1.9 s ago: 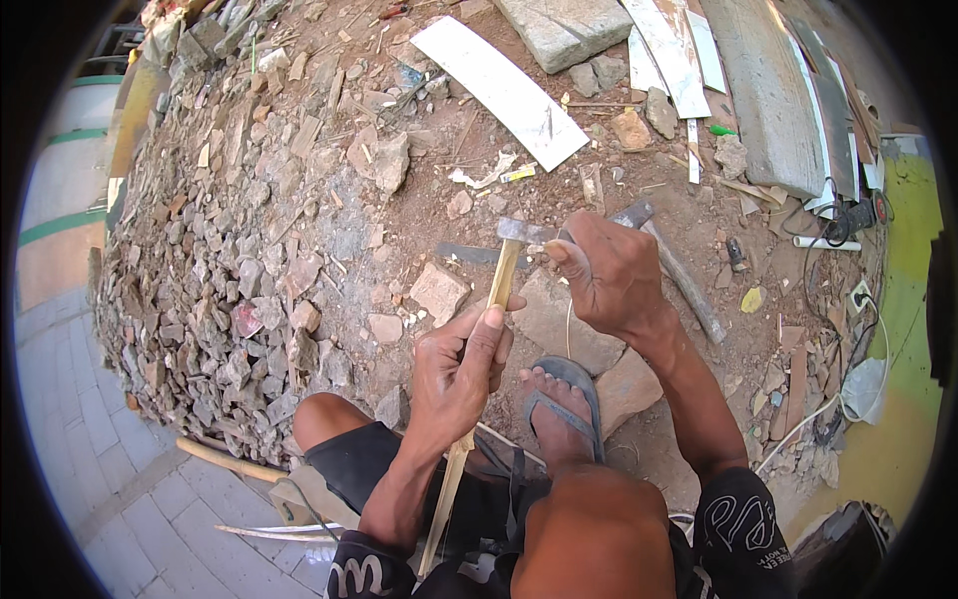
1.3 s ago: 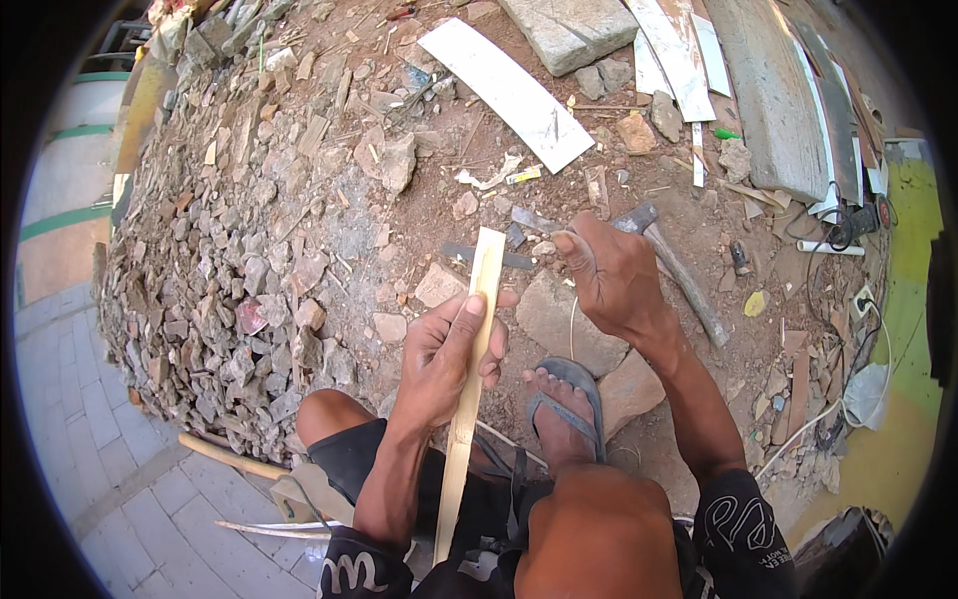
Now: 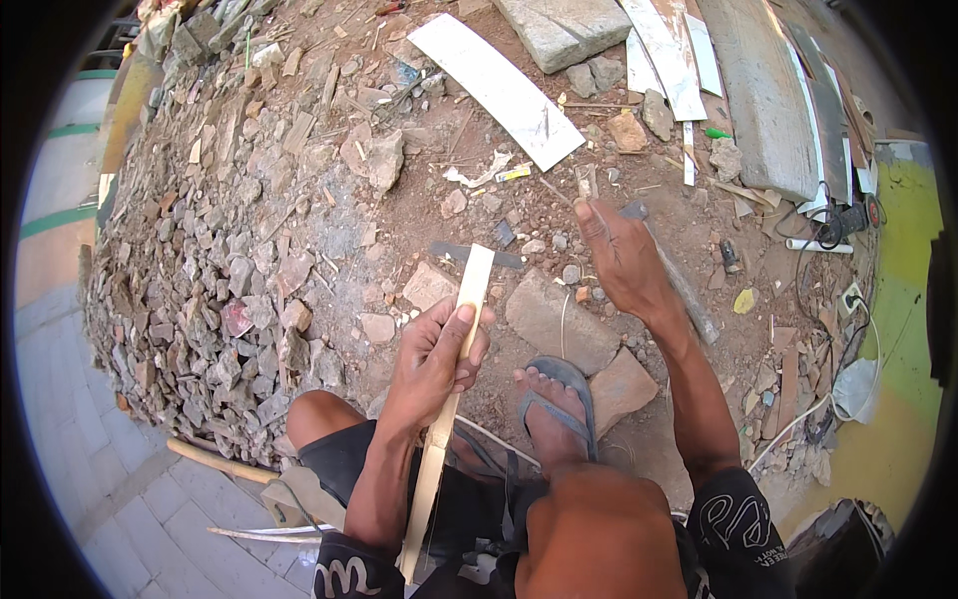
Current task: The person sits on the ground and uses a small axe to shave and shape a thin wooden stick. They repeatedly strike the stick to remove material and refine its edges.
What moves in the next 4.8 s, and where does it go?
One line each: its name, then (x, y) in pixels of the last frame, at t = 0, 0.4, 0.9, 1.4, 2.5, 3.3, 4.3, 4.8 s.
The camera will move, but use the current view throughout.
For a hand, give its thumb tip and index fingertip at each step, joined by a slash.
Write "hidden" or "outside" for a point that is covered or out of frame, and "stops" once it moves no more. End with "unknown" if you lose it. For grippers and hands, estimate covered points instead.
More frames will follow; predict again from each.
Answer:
thin flat bamboo stick: (445, 412) (465, 418) (459, 405) (355, 311) (434, 295) (369, 302) (339, 313) (334, 313)
red utility knife: (587, 217) (632, 244) (663, 244) (674, 275) (678, 266) (682, 294) (661, 300) (666, 304)
small axe with wooden handle: (671, 271) (671, 271) (660, 256) (665, 261) (688, 289) (630, 289) (632, 319) (650, 322)
left hand: (469, 305)/(489, 316) (503, 309)/(512, 307) (502, 296)/(513, 297) (475, 252)/(476, 243) (519, 251)/(513, 259) (531, 324)/(567, 269) (510, 312)/(545, 270) (514, 314)/(510, 303)
right hand: (587, 205)/(591, 225) (621, 252)/(626, 256) (654, 264)/(669, 247) (648, 293)/(655, 260) (658, 271)/(644, 243) (632, 311)/(633, 284) (611, 321)/(621, 266) (611, 320)/(614, 278)

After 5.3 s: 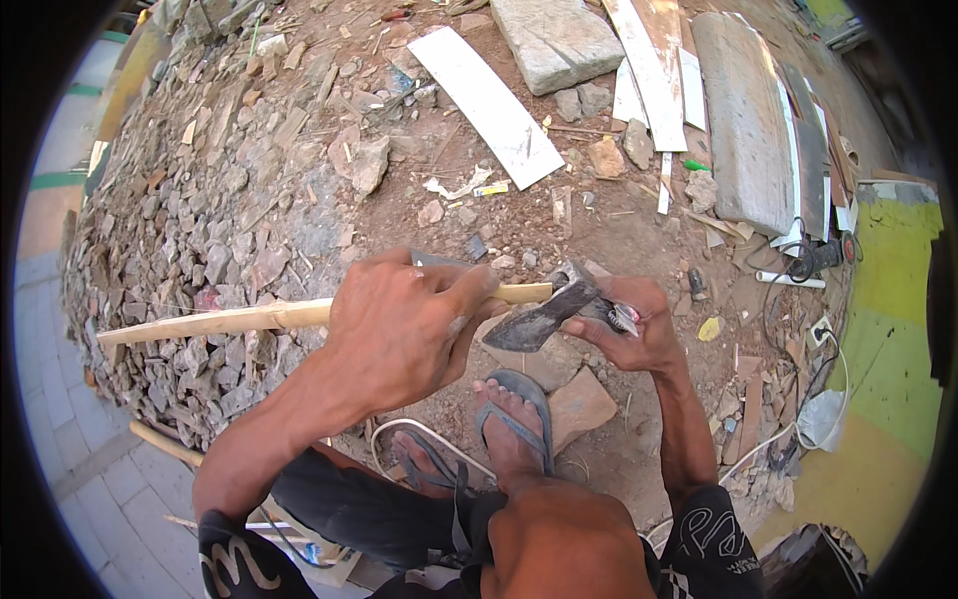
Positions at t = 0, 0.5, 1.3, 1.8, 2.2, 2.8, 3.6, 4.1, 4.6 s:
thin flat bamboo stick: (307, 313) (309, 324) (318, 337) (334, 318) (305, 308) (327, 287) (372, 299) (380, 351) (383, 323)
red utility knife: (626, 319) (620, 312) (611, 305) (609, 335) (608, 333) (607, 328) (607, 279) (575, 329) (544, 349)
small axe with wooden handle: (575, 302) (571, 299) (564, 293) (580, 308) (575, 317) (576, 300) (596, 286) (611, 303) (611, 303)
left hand: (479, 307)/(469, 299) (475, 309)/(467, 299) (474, 304)/(467, 294) (446, 320)/(461, 304) (433, 321)/(450, 300) (443, 304)/(459, 288) (448, 318)/(469, 283) (488, 341)/(477, 324) (481, 334)/(474, 320)
right hand: (564, 326)/(581, 280) (562, 323)/(568, 285) (563, 321)/(561, 286) (585, 330)/(566, 283) (582, 332)/(561, 280) (578, 323)/(568, 276) (584, 279)/(603, 286) (561, 326)/(582, 322) (533, 356)/(545, 355)

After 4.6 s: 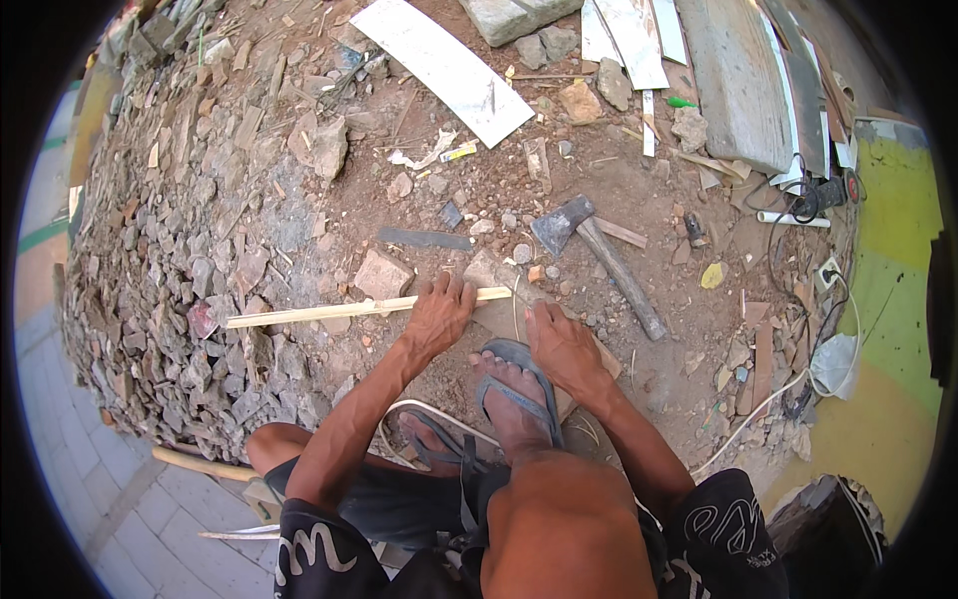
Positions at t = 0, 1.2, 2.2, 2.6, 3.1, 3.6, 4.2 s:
thin flat bamboo stick: (368, 307) (364, 292) stops

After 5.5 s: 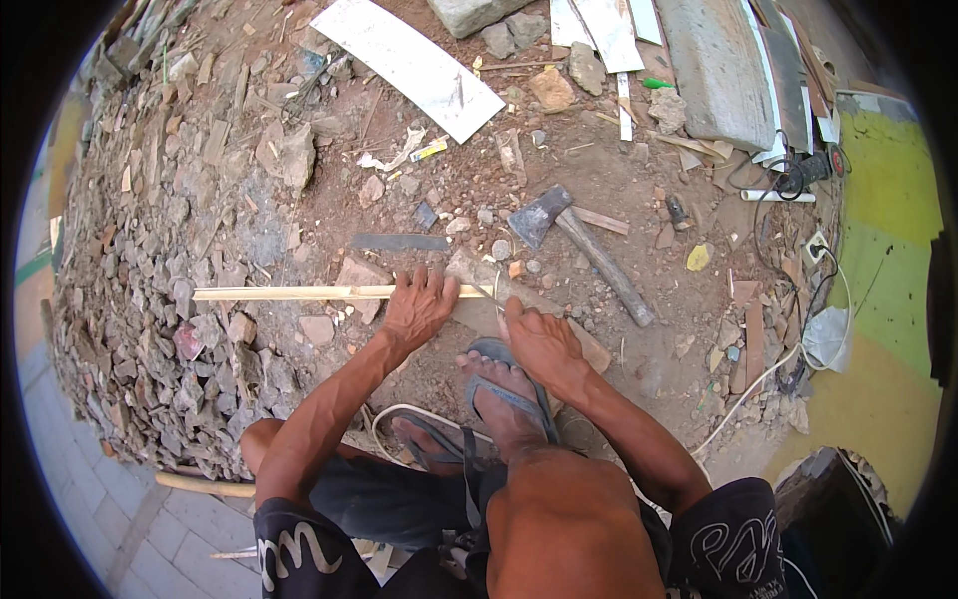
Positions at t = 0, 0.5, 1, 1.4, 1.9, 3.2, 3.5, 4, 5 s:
thin flat bamboo stick: (344, 292) (344, 297) (341, 295) (342, 297) (343, 300) (345, 306) (343, 302) (342, 302) (285, 320)
red utility knife: (506, 311) (500, 304) (503, 309) (500, 305) (502, 313) (506, 317) (501, 295) (519, 290) (548, 461)
small axe with wooden handle: (588, 246) (588, 246) (588, 246) (588, 246) (588, 246) (588, 246) (588, 246) (588, 246) (576, 214)
left hand: (438, 299)/(441, 283) (441, 301)/(444, 286) (440, 301)/(444, 286) (442, 300)/(443, 286) (442, 300)/(445, 286) (439, 307)/(445, 291) (445, 300)/(445, 284) (439, 302)/(444, 282) (387, 231)/(387, 201)
right hand: (511, 324)/(521, 320) (509, 324)/(517, 316) (511, 327)/(523, 321) (512, 322)/(519, 320) (506, 325)/(521, 320) (507, 330)/(520, 324) (505, 308)/(516, 305) (515, 301)/(532, 296) (562, 223)/(580, 203)

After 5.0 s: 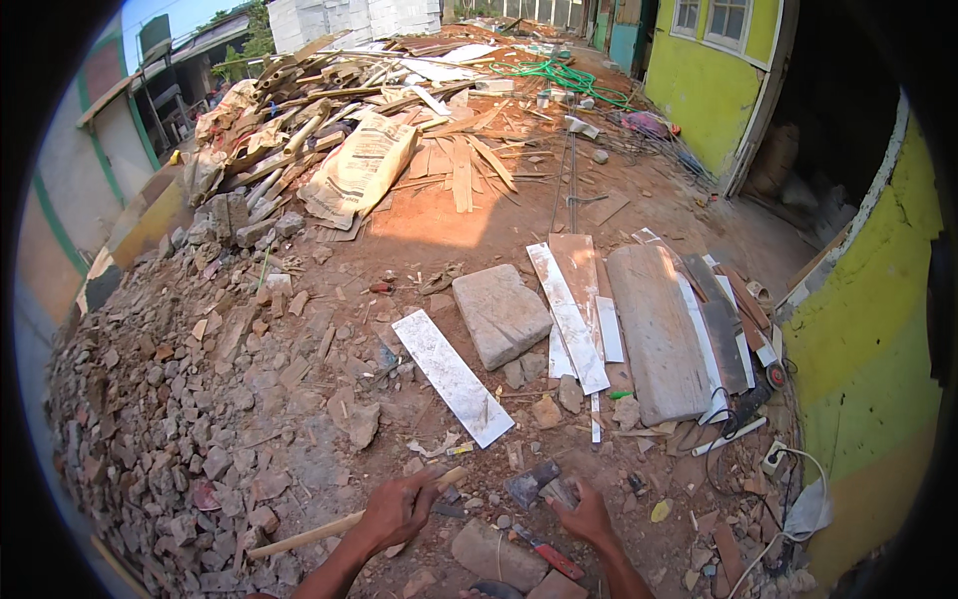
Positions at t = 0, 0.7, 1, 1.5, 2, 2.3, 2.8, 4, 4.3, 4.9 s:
thin flat bamboo stick: (353, 521) (338, 548) (335, 543) (323, 531) (316, 536) (308, 536) (313, 553) (301, 530) (299, 526) (285, 532)
small axe with wooden handle: (557, 493) (548, 494) (544, 504) (525, 521) (509, 528) (506, 531) (502, 529) (502, 523) (506, 524) (509, 526)
left hand: (439, 489)/(439, 473) (440, 534)/(434, 500) (454, 539)/(448, 514) (447, 535)/(452, 513) (446, 538)/(448, 525) (442, 545)/(445, 533) (440, 544)/(449, 530) (434, 544)/(448, 524) (427, 551)/(450, 519) (430, 549)/(445, 527)
right hand: (548, 500)/(562, 487) (527, 505)/(538, 488) (524, 511)/(535, 493) (511, 539)/(510, 513) (502, 545)/(497, 518) (496, 548)/(492, 527) (497, 547)/(482, 515) stops

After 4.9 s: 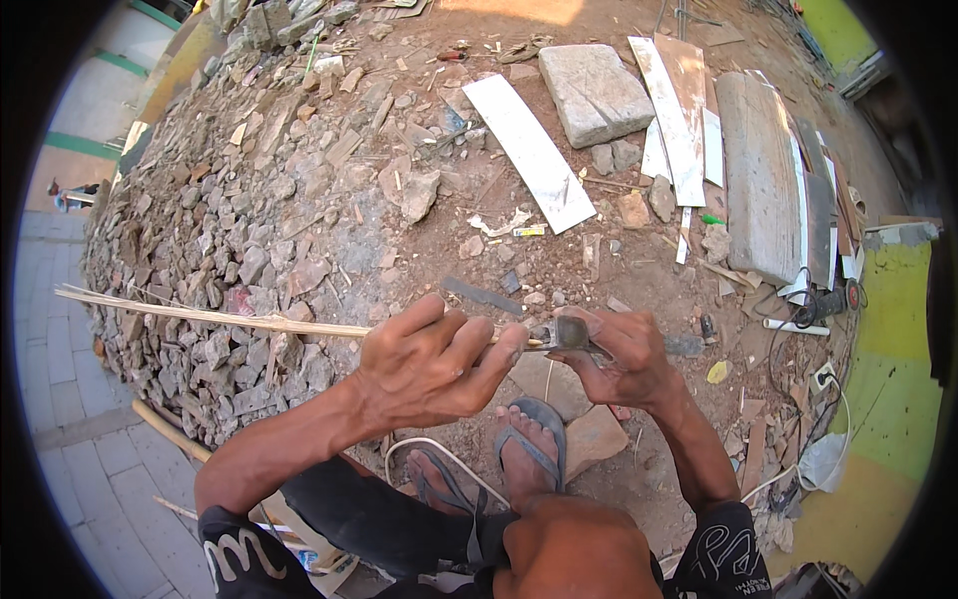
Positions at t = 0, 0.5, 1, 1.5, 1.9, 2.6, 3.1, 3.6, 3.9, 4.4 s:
thin flat bamboo stick: (292, 326) (299, 346) (304, 323) (318, 274) (324, 263) (330, 289) (314, 267) (339, 280) (358, 292) (435, 294)
small axe with wooden handle: (584, 335) (589, 341) (580, 338) (566, 347) (568, 352) (576, 348) (550, 350) (559, 339) (575, 321) (643, 313)
left hand: (482, 352)/(509, 321) (490, 354)/(511, 325) (483, 356)/(515, 325) (494, 350)/(489, 350) (502, 348)/(488, 348) (492, 347)/(507, 344) (492, 342)/(492, 337) (482, 331)/(498, 317) (480, 291)/(482, 288) (499, 260)/(503, 272)
right hand: (561, 352)/(563, 312) (580, 351)/(571, 309) (566, 359)/(563, 321) (552, 373)/(552, 343) (551, 375)/(562, 354) (555, 373)/(565, 350) (548, 363)/(549, 345) (548, 353)/(552, 330) (567, 332)/(573, 310) (633, 313)/(646, 310)

